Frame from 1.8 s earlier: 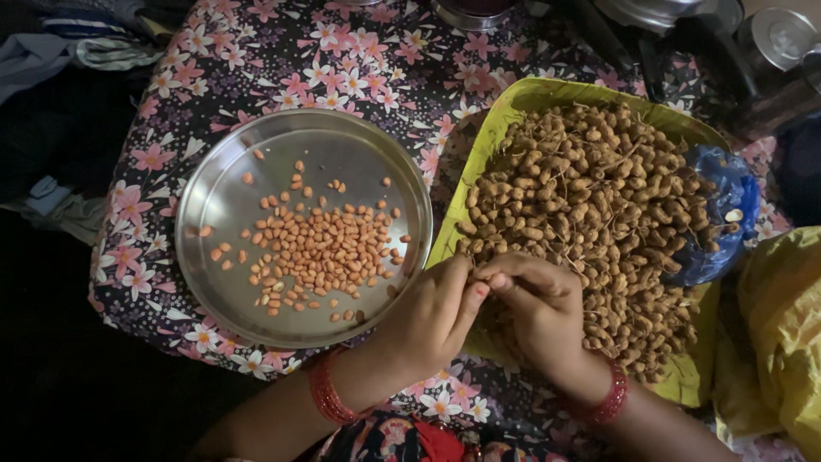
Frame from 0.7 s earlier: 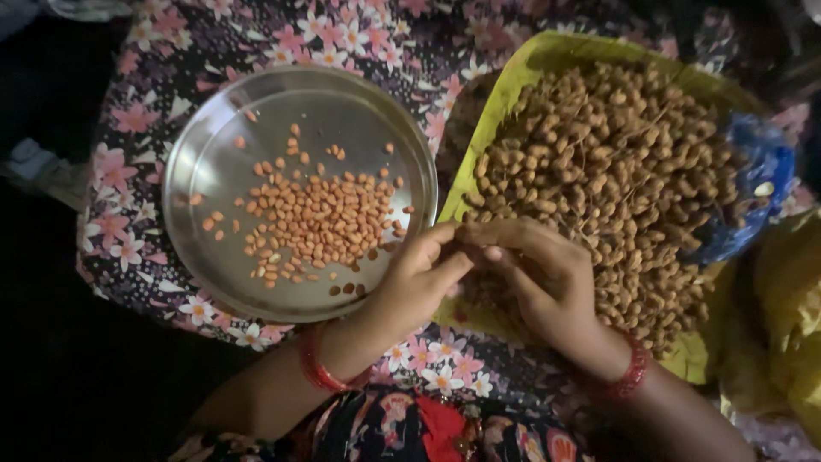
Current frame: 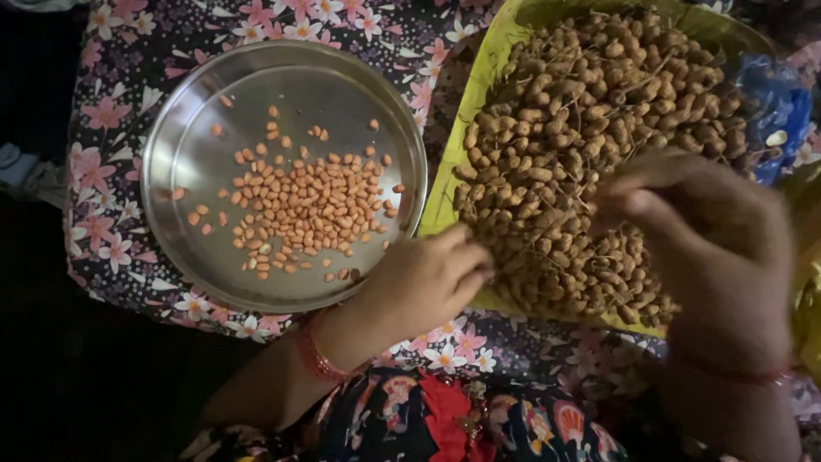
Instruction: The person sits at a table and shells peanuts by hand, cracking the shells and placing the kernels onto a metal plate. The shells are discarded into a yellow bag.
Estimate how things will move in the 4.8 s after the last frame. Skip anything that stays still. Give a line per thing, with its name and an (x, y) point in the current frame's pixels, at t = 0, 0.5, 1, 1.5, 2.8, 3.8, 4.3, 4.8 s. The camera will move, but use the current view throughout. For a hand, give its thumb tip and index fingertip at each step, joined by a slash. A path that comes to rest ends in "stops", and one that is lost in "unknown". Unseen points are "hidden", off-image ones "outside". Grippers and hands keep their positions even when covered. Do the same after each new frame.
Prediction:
peanut pod: hidden hidden hidden hidden (529, 200) (498, 200) hidden hidden
left hand: (489, 275)/(481, 270) (467, 289)/(468, 283) (359, 193)/(360, 185) (507, 220)/(494, 168) (517, 213)/(540, 177) (486, 199)/(511, 172) (489, 225)/(531, 169) (392, 196)/(402, 143)
right hand: (637, 201)/(621, 202) (789, 201)/(786, 193) (588, 174)/(576, 150) (537, 189)/(533, 161) (539, 208)/(536, 205) (520, 210)/(510, 201) (517, 240)/(503, 198) outside

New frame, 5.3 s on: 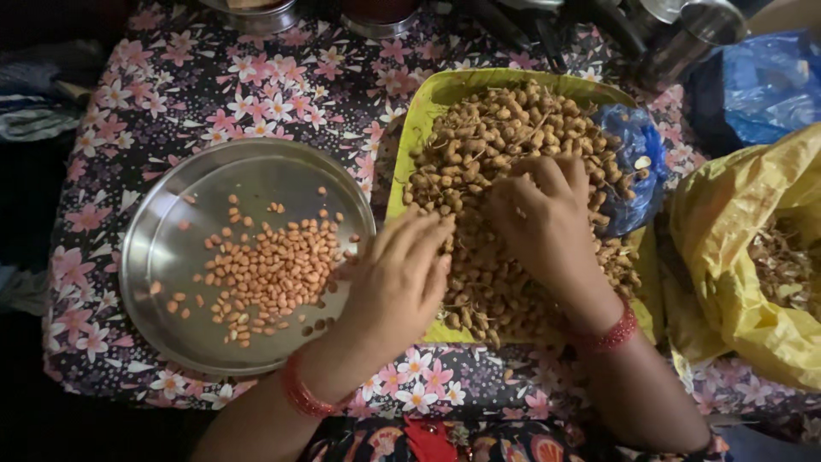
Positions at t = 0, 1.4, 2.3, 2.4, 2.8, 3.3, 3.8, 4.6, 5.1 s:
peanut pod: hidden (486, 232) (471, 256) (472, 253) (468, 238) (441, 248) hidden hidden hidden
left hand: (447, 258)/(446, 222) (463, 265)/(467, 256) (467, 262)/(481, 229) (465, 260)/(482, 230) (451, 249)/(461, 210) (424, 249)/(446, 233) (423, 251)/(440, 235) (427, 248)/(463, 217) (402, 237)/(381, 196)
right hand: (499, 197)/(499, 189) (498, 230)/(492, 223) (480, 268)/(472, 258) (479, 264)/(474, 256) (486, 246)/(485, 235) (464, 269)/(453, 256) (446, 287)/(436, 252) (626, 196)/(597, 175) (619, 173)/(615, 162)

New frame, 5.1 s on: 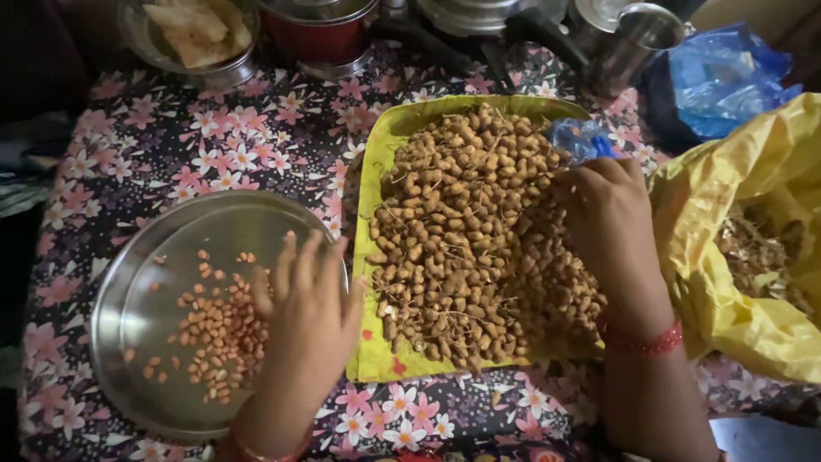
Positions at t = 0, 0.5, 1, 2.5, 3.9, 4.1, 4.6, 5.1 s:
peanut pod: hidden (484, 247) (432, 279) (430, 249) hidden hidden hidden hidden
peanut pod: hidden hidden hidden hidden hidden (474, 222) (450, 270) (439, 251)
left hand: (361, 281)/(338, 242) (429, 307)/(430, 273) (425, 291)/(421, 255) (424, 258)/(437, 237) (430, 271)/(413, 240) (447, 276)/(439, 245) (442, 270)/(460, 245) (433, 260)/(452, 237)
right hand: (563, 193)/(557, 182) (505, 243)/(491, 227) (443, 283)/(437, 270) (456, 271)/(447, 257) (491, 183)/(491, 174) (482, 225)/(478, 205) (445, 277)/(447, 266) (454, 247)/(451, 247)

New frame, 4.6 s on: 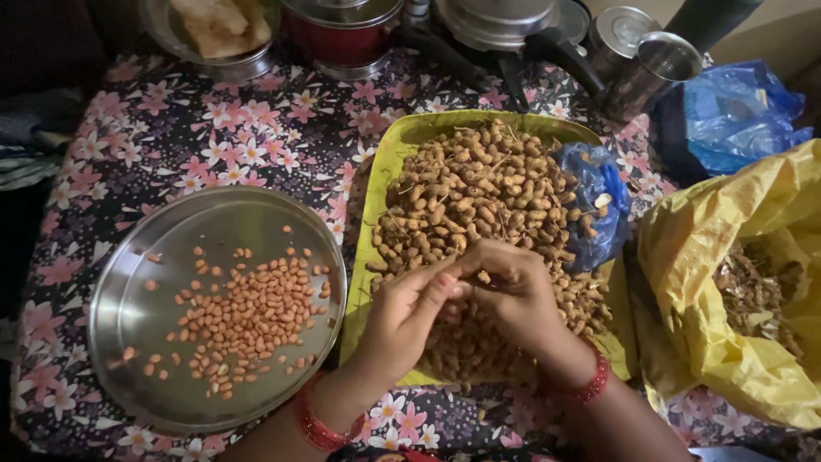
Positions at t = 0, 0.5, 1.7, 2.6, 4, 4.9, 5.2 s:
peanut pod: (455, 281) (446, 261) (444, 261) (436, 261) hidden hidden hidden
left hand: (449, 280)/(467, 257) (440, 270)/(459, 248) (438, 274)/(434, 269) (425, 264)/(431, 258) (296, 263)/(281, 249) (445, 298)/(452, 281) (412, 350)/(414, 349)
right hand: (450, 287)/(453, 276) (462, 258)/(458, 258) (453, 267)/(448, 255) (448, 272)/(443, 259) (750, 225)/(781, 219) (601, 201)/(602, 189) (740, 236)/(744, 211)

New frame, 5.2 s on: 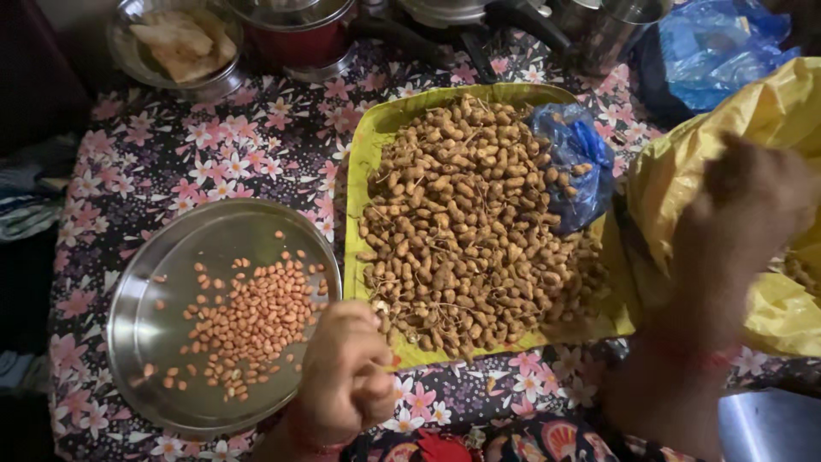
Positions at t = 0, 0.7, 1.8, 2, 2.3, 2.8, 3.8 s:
peanut pod: hidden (477, 245) (451, 284) (451, 285) (447, 270) (440, 262) hidden
left hand: (384, 348)/(390, 346) (435, 344)/(439, 331) (445, 292)/(451, 265) (446, 290)/(461, 264) (441, 283)/(456, 259) (419, 271)/(434, 261) (300, 272)/(325, 241)
right hand: (716, 186)/(716, 159) (493, 239)/(491, 232) (455, 294)/(453, 281) (454, 295)/(461, 288) (454, 276)/(457, 276) (456, 262)/(454, 255) (686, 183)/(676, 177)

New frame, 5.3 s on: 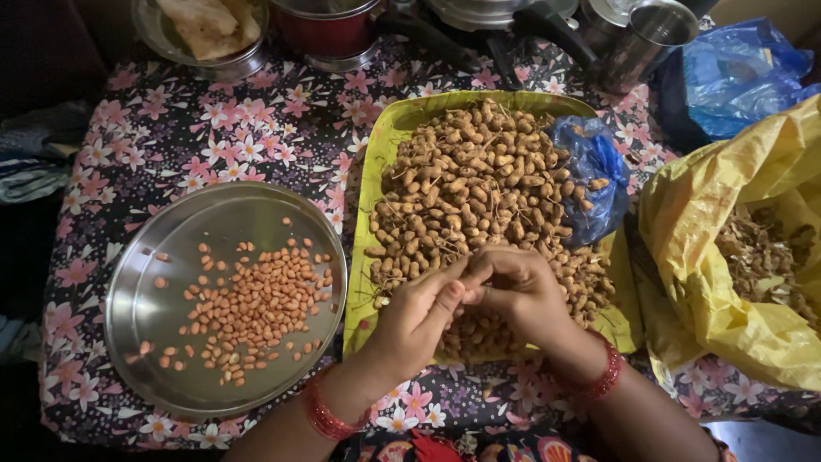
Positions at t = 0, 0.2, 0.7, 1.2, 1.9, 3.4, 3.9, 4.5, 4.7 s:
peanut pod: (466, 286) (461, 286) (458, 281) (462, 278) (450, 276) hidden hidden hidden hidden
left hand: (459, 285)/(473, 255) (454, 284)/(474, 256) (441, 282)/(460, 251) (460, 283)/(470, 261) (433, 271)/(454, 265) (435, 306)/(457, 244) (422, 274)/(447, 243) (419, 264)/(441, 242) (421, 264)/(442, 244)
right hand: (464, 297)/(467, 291) (465, 293)/(465, 284) (466, 284)/(459, 269) (461, 286)/(463, 279) (468, 281)/(465, 274) (443, 302)/(437, 279) (436, 309)/(428, 278) (437, 316)/(419, 279) (440, 323)/(425, 288)

